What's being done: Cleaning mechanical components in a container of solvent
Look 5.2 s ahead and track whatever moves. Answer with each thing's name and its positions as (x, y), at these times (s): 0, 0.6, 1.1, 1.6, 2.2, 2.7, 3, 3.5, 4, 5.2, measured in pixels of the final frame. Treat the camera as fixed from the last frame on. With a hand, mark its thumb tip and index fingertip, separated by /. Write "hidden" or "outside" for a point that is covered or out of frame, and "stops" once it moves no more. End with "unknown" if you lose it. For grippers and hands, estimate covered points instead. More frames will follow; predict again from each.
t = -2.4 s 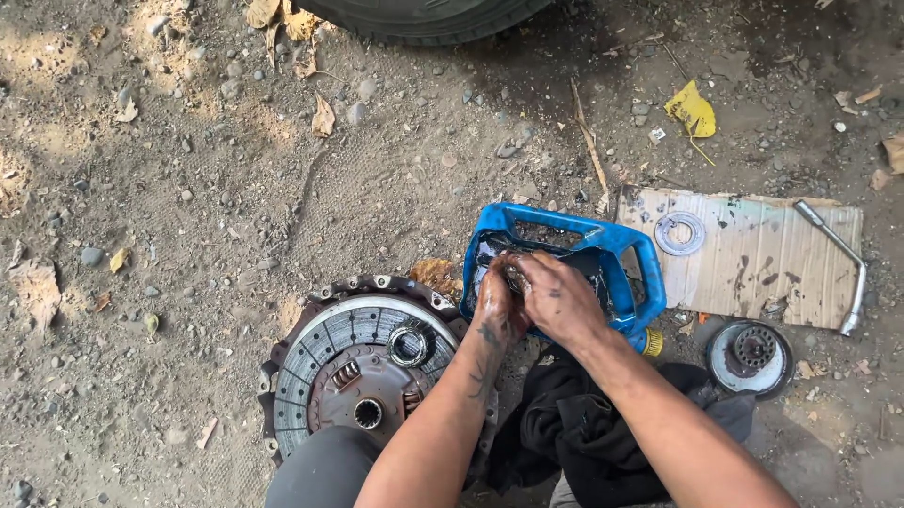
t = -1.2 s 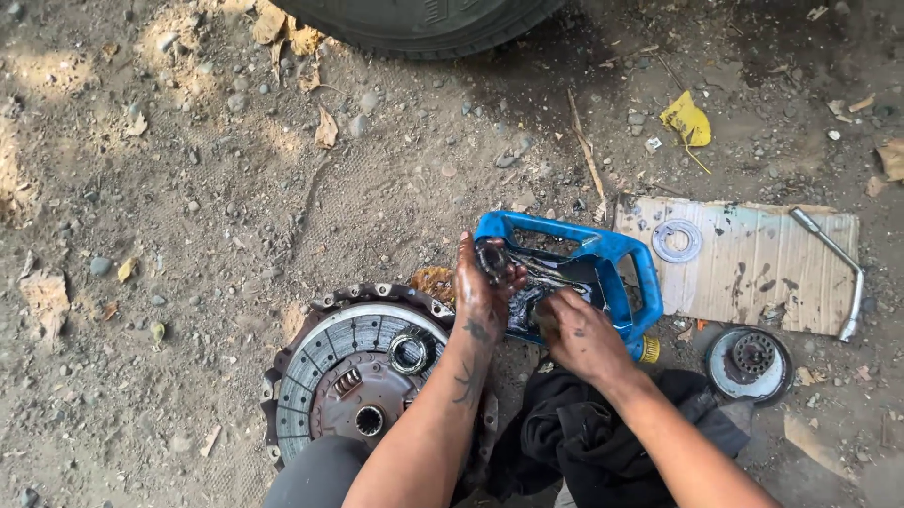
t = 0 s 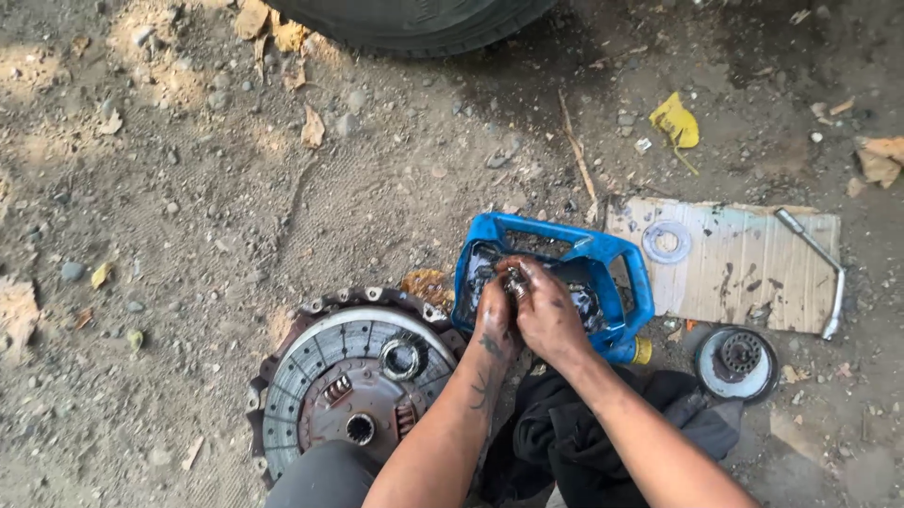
large metal hex nut: (514, 281) (525, 280) (520, 290) (518, 291) (523, 295) (529, 290) (534, 292) (515, 265) (494, 264) (492, 267)
brownish sponge: hidden (551, 278) (544, 270) (570, 263) (539, 285) (548, 276) (562, 266) (534, 266) (564, 292) hidden
left hand: (518, 268)/(522, 283) (528, 292)/(519, 286) (536, 301)/(543, 302) (532, 313)/(522, 297) (533, 316)/(519, 271) (542, 316)/(530, 257) (541, 317)/(532, 257) (543, 302)/(518, 239) (502, 289)/(496, 230) (449, 238)/(514, 236)
right hand: (523, 293)/(503, 267) (551, 276)/(535, 275) (540, 282)/(528, 268) (561, 274)/(545, 272) (529, 285)/(529, 267) (528, 278)/(534, 264) (564, 252)/(556, 268) (535, 260)/(535, 261) (549, 293)/(550, 273) (534, 304)/(534, 302)

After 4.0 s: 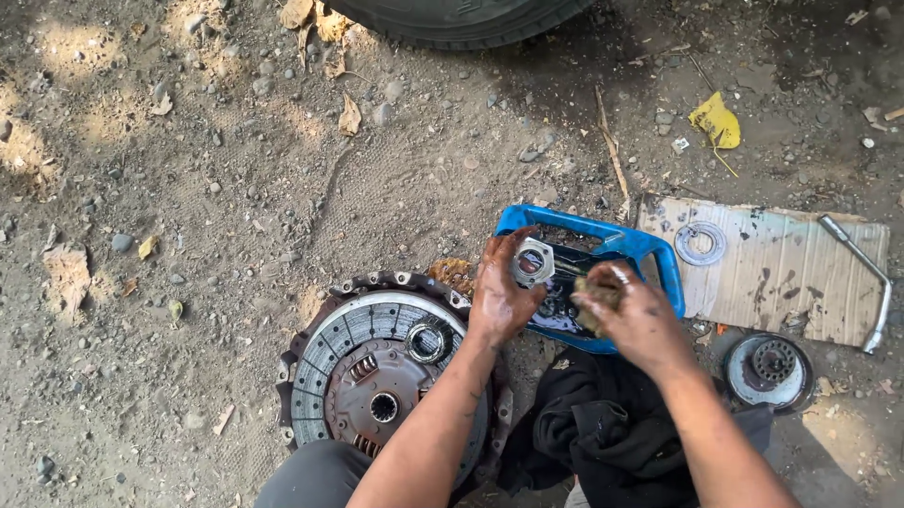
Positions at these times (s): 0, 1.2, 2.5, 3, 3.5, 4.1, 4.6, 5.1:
large metal hex nut: (531, 262) (529, 265) (579, 298) (734, 257) (725, 256) stops
brownish sponge: (599, 296) hidden (582, 301) (587, 287) (587, 287) (587, 287) (554, 318) (553, 317)
perforated metal lock ring: (773, 360) (773, 360) (773, 360) (778, 367) (781, 372) (553, 301) (517, 286) (530, 272)
left hand: (537, 288)/(534, 229) (486, 234)/(551, 236) (571, 273)/(550, 251) (565, 278)/(559, 269) (550, 268)/(553, 261) (551, 260)/(572, 280) (509, 258)/(535, 267) (520, 247)/(547, 249)
right hand: (584, 296)/(585, 276) (564, 307)/(564, 306) (554, 323)/(563, 265) (716, 279)/(747, 239) (755, 384)/(790, 369) (583, 320)/(600, 296) (555, 331)/(551, 303) (537, 292)/(535, 282)

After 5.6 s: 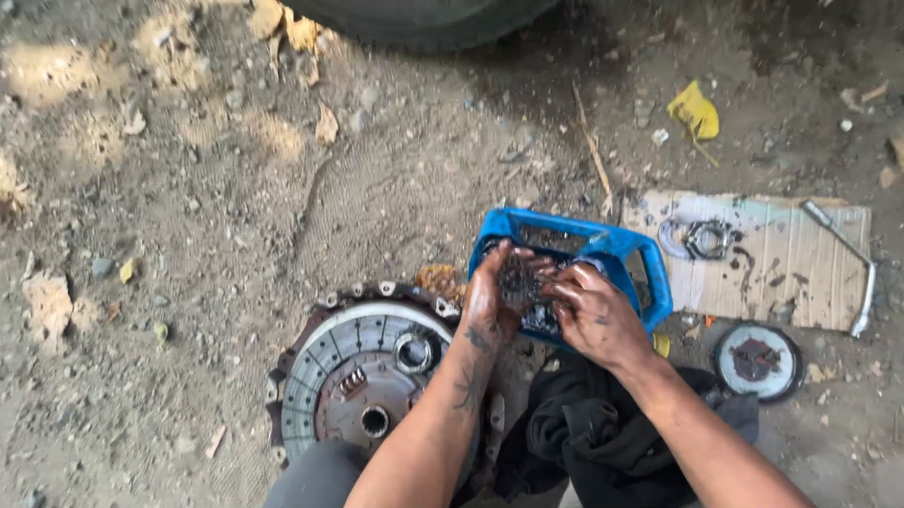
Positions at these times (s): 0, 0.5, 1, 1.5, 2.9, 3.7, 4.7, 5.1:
brownish sponge: (538, 310) (537, 310) (558, 305) (553, 277) hidden (566, 287) (535, 277) (535, 284)
left hand: (495, 241)/(528, 251) (488, 248)/(518, 256) (492, 253)/(506, 263) (515, 255)/(530, 254) (504, 254)/(520, 264) (498, 260)/(516, 259) (528, 261)/(547, 276) (508, 274)/(519, 283)
right hand: (545, 302)/(540, 290) (530, 311)/(525, 295) (567, 317)/(562, 299) (542, 286)/(547, 263) (538, 311)/(532, 295) (550, 299)/(551, 282) (518, 281)/(528, 265) (570, 320)/(575, 294)

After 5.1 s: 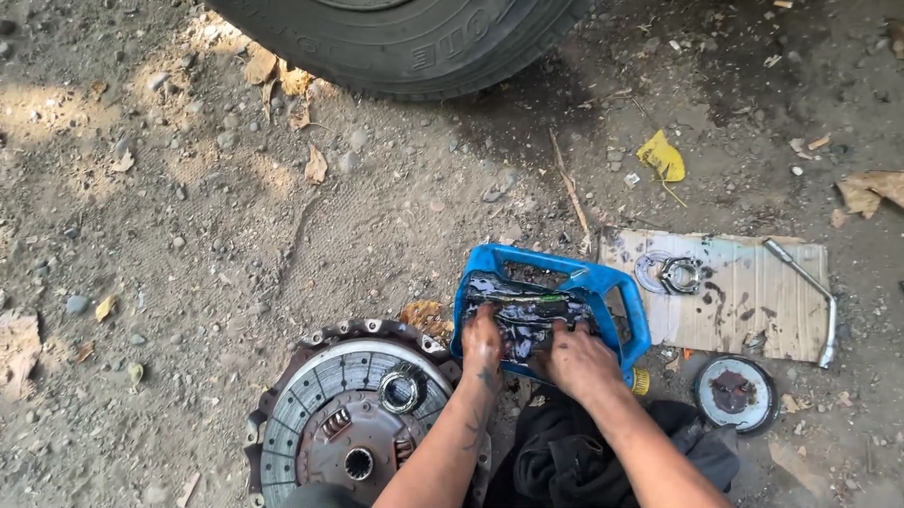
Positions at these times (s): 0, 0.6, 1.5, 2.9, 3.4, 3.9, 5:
brownish sponge: (514, 319) (514, 329) hidden (533, 331) (541, 352) stops
perforated metal lock ring: hidden hidden hidden (493, 328) (483, 313) (680, 284) (680, 284)
left hand: (489, 309)/(499, 319) (497, 301)/(505, 309) (510, 309)/(526, 318) (478, 298)/(508, 304) (464, 267)/(525, 293) (483, 272)/(511, 275) (483, 273)/(496, 276)
right hand: (549, 356)/(553, 330) (511, 319)/(510, 312) (512, 304)/(509, 307) (517, 336)/(520, 314) (540, 347)/(534, 328) (681, 311)/(680, 306) (735, 398)/(732, 383)

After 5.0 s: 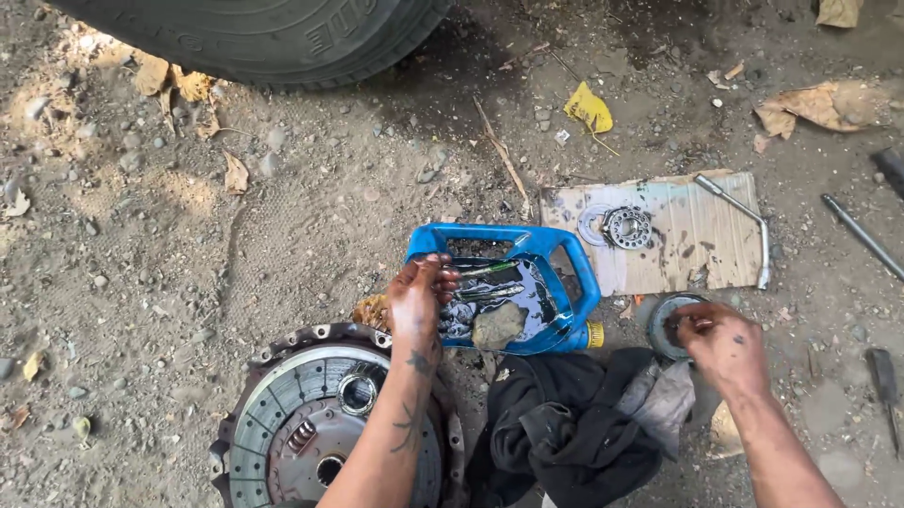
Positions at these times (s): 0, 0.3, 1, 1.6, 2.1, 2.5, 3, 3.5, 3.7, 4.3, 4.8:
brownish sponge: (497, 326) (497, 326) (497, 310) (498, 298) (493, 291) (499, 287) (483, 291) stops
left hand: (426, 257)/(441, 257) (434, 267)/(450, 268) (456, 305)/(462, 294) (473, 303)/(475, 292) (472, 294)/(475, 293) (485, 299)/(475, 289) (461, 292)/(472, 300) (457, 297)/(468, 291) (468, 302)/(471, 296) (471, 303)/(466, 292) (467, 298)/(473, 290)
right hand: (690, 330)/(686, 316) (674, 333)/(671, 323) (498, 343)/(493, 313) (481, 311)/(485, 283) (474, 298)/(477, 274) (489, 293)/(490, 272) (479, 299)/(473, 285) (477, 302)/(484, 286) (478, 306)/(485, 289) (477, 306)/(479, 286) (473, 300)/(474, 276)

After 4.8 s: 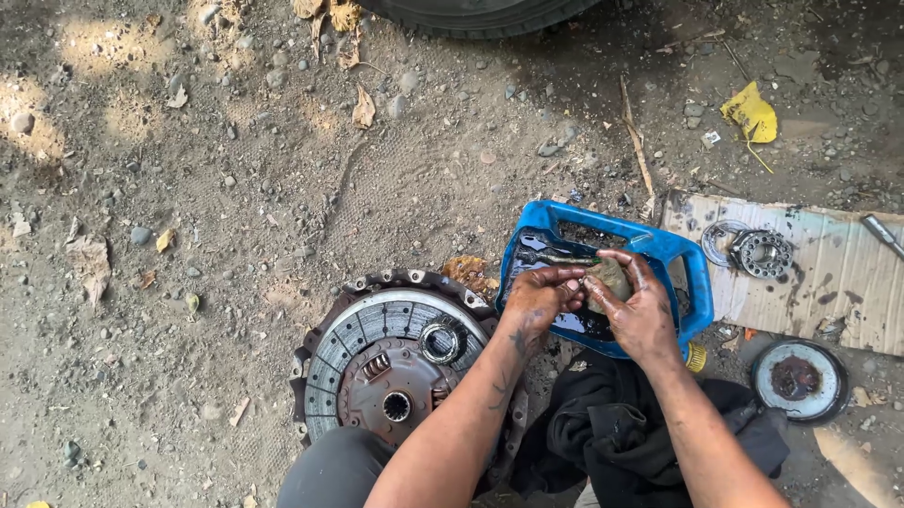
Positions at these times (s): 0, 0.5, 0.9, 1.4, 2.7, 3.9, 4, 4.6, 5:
brownish sponge: (607, 282) (726, 287) (824, 273) (627, 275) (595, 304) (602, 293) (607, 293) (632, 289) (618, 277)
left hand: (575, 280)/(583, 273) (561, 283)/(561, 278) (576, 281)/(564, 284) (589, 275)/(594, 265) (569, 289)/(565, 291) (578, 284)/(581, 277) (578, 281)/(579, 275) (573, 274)/(568, 265) (596, 286)/(592, 258)
right hand: (587, 284)/(595, 261) (685, 289)/(697, 266) (795, 274)/(808, 261) (641, 265)/(633, 242) (581, 303)/(586, 286) (587, 289)/(592, 272) (596, 284)/(597, 270) (621, 276)/(618, 266) (625, 266)/(614, 265)

